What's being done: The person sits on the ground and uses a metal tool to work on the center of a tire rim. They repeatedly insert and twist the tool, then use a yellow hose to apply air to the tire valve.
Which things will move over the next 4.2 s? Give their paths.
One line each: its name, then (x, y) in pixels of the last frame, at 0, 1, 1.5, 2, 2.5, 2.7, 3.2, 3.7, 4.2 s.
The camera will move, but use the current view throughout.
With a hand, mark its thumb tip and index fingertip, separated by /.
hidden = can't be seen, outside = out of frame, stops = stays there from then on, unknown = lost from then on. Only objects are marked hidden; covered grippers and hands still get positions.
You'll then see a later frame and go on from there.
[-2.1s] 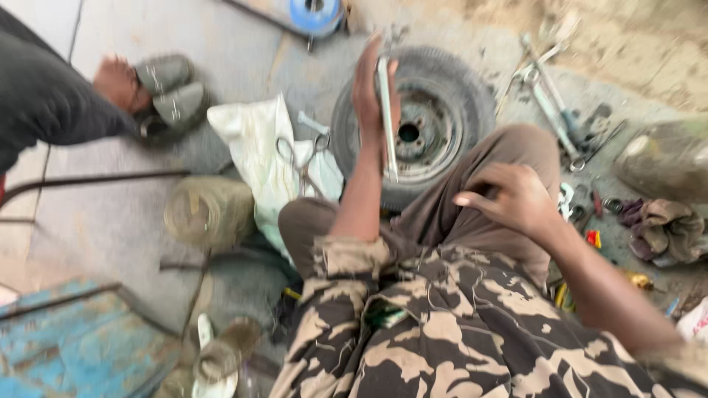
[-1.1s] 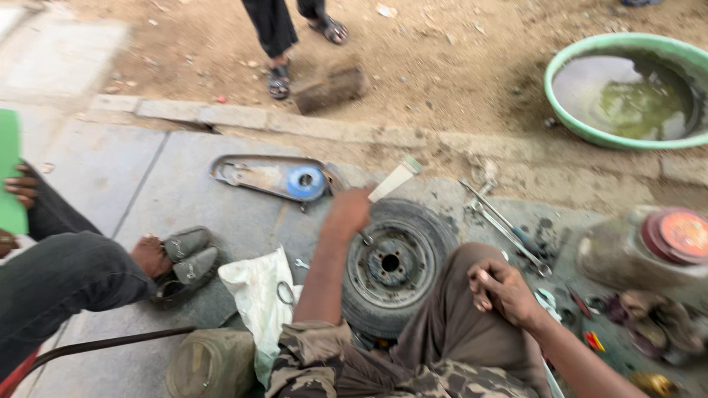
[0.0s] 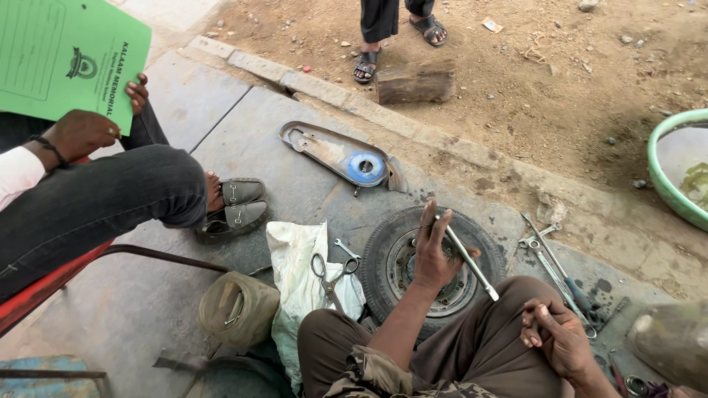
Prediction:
L-shaped metal socket wrench: (465, 255) (461, 189) (470, 272) (382, 204) (436, 185) (447, 183) (481, 204) (469, 252) (449, 257)
left hand: (479, 253)/(449, 214) (435, 207)/(442, 190) (484, 262)/(468, 238) (376, 207)/(406, 213) (428, 212)/(424, 189) (446, 211)/(436, 194) (474, 226)/(457, 217) (469, 223)/(439, 224) (458, 224)/(450, 215)
right hand: (544, 307)/(528, 307) (545, 306)/(530, 303) (542, 311)/(526, 310) (542, 313)/(528, 314) (543, 314)/(529, 316) (541, 315)/(526, 316) (508, 233)/(511, 227) (476, 284)/(505, 277) (447, 278)/(451, 294)

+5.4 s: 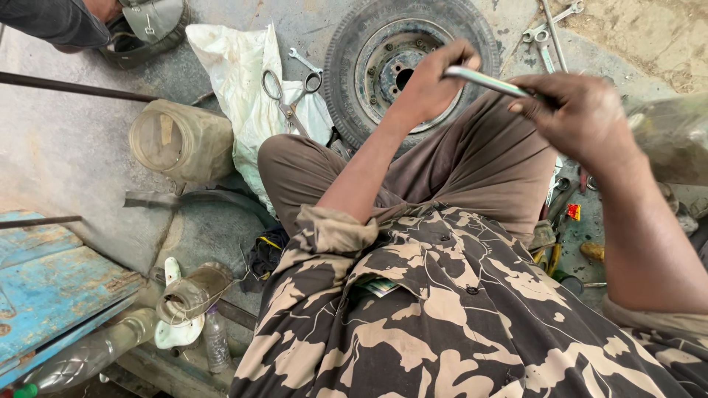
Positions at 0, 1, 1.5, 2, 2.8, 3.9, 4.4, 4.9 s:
L-shaped metal socket wrench: (496, 85) (438, 20) (402, 129) (502, 96) (484, 83) (429, 128) (473, 107) (482, 94)
left hand: (475, 72)/(469, 72) (451, 64)/(445, 59) (449, 87)/(450, 65) (457, 97)/(460, 80) (460, 93)/(460, 78) (460, 87)/(451, 89) (469, 75)/(453, 87) (461, 77)/(451, 81)
right hand: (512, 103)/(516, 84) outside (396, 159)/(400, 141) (547, 95)/(562, 89) (512, 49)/(521, 50) (404, 130)/(406, 150) (487, 136)/(488, 112) (503, 107)/(509, 93)

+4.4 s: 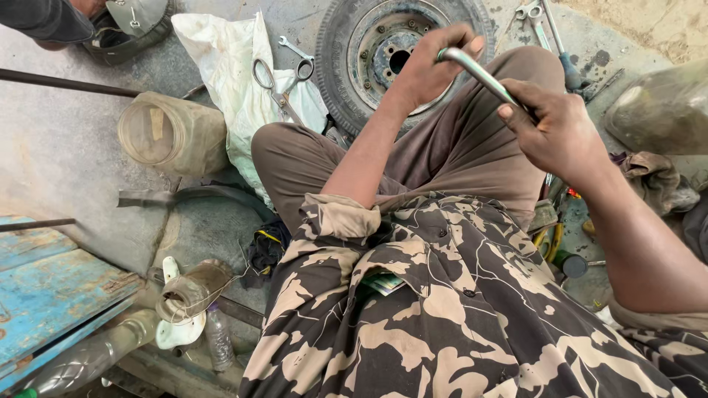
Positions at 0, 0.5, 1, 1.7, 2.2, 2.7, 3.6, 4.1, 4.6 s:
L-shaped metal socket wrench: (487, 80) (495, 66) (478, 90) (459, 90) (458, 84) hidden hidden hidden (462, 51)
left hand: (483, 46)/(465, 60) (474, 49)/(463, 53) (473, 48)/(462, 56) (462, 53)/(442, 56) (436, 59)/(435, 63) (416, 37)/(408, 51) unknown
right hand: (501, 108)/(502, 84) (516, 79)/(521, 65) (483, 118)/(503, 141) (453, 116)/(459, 138) (465, 115)/(470, 98) (516, 51)/(517, 63) (497, 72)/(508, 71) unknown

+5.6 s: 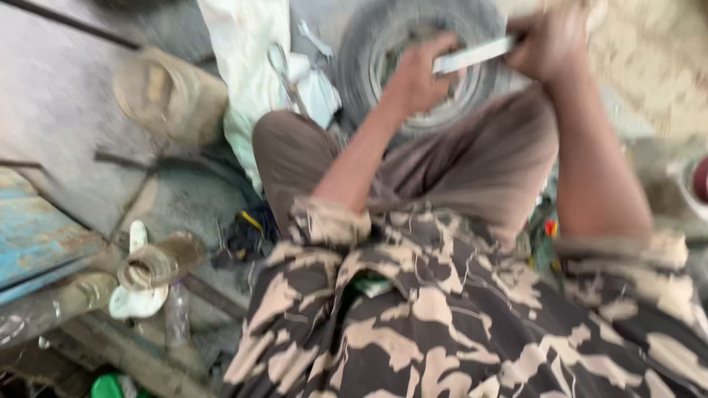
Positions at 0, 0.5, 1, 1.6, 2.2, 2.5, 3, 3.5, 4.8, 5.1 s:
L-shaped metal socket wrench: (481, 53) (513, 66) (463, 130) (447, 96) (413, 169) (457, 144) (414, 149) (412, 144) (408, 132) (408, 132)
small dark metal spanner: hidden hidden hidden hidden hidden hidden hidden hidden (573, 148) outside
left hand: (461, 62)/(458, 46) (491, 48)/(487, 39) (486, 78)/(473, 75) (472, 48)/(462, 52) (454, 83)/(433, 96) (470, 82)/(448, 88) (441, 74)/(431, 75) (420, 111)/(419, 57) (380, 92)/(371, 83) (371, 84)/(357, 82)
right hand: (495, 36)/(517, 32) (535, 72)/(555, 83) (447, 148)/(460, 180) (432, 127)/(432, 155) (389, 177)/(389, 199) (442, 174)/(451, 171) (542, 167)/(539, 161) (547, 224)/(553, 226) (564, 142)/(570, 144) outside

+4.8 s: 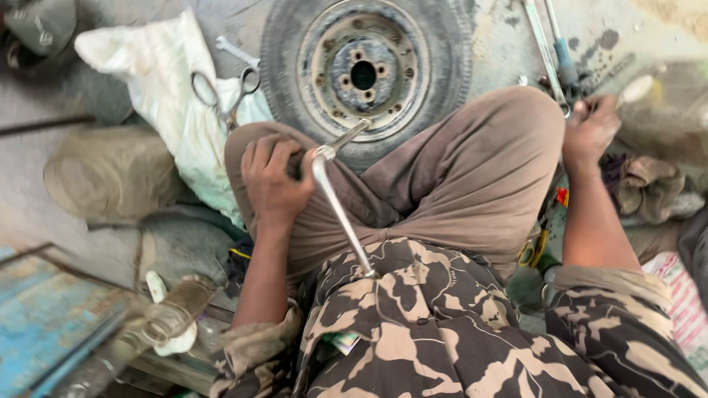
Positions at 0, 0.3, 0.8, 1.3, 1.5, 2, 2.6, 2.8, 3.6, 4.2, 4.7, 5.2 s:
small dark metal spanner: (592, 106) outside hidden hidden hidden (399, 34) (384, 51) (380, 53) (385, 54) hidden hidden hidden
left hand: (313, 153)/(297, 149) (298, 148)/(283, 152) (295, 140)/(281, 144) (291, 139)/(277, 146) (288, 140)/(277, 145) (286, 159)/(269, 165) (288, 159)/(271, 164) (286, 159)/(270, 165) (291, 158)/(278, 167) (291, 152)/(279, 155) stops
right hand: (578, 101)/(586, 101) outside (398, 31)/(385, 25) (393, 25)/(383, 20) (395, 31)/(383, 9) (395, 37)/(391, 27) (387, 34)/(382, 32) (385, 35)/(379, 32) (384, 42)/(384, 41) (385, 51)/(355, 47) (376, 67)/(350, 51) (378, 71)/(363, 69)

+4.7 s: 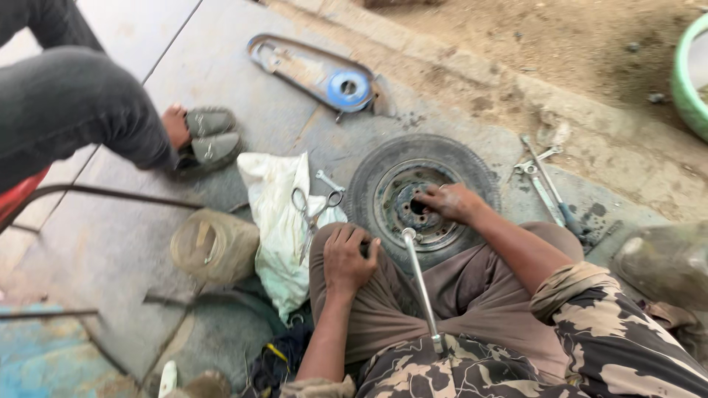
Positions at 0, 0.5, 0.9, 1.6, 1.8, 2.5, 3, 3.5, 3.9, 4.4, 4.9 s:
right hand: (434, 210)/(417, 195) (433, 214)/(421, 210) (433, 212)/(420, 205) (435, 213)/(428, 203) (436, 206)/(428, 202) (436, 206)/(424, 204) (437, 198)/(428, 196) (431, 207)/(421, 202) (440, 205)/(428, 196) (440, 198)/(438, 195) (428, 193)/(432, 190)

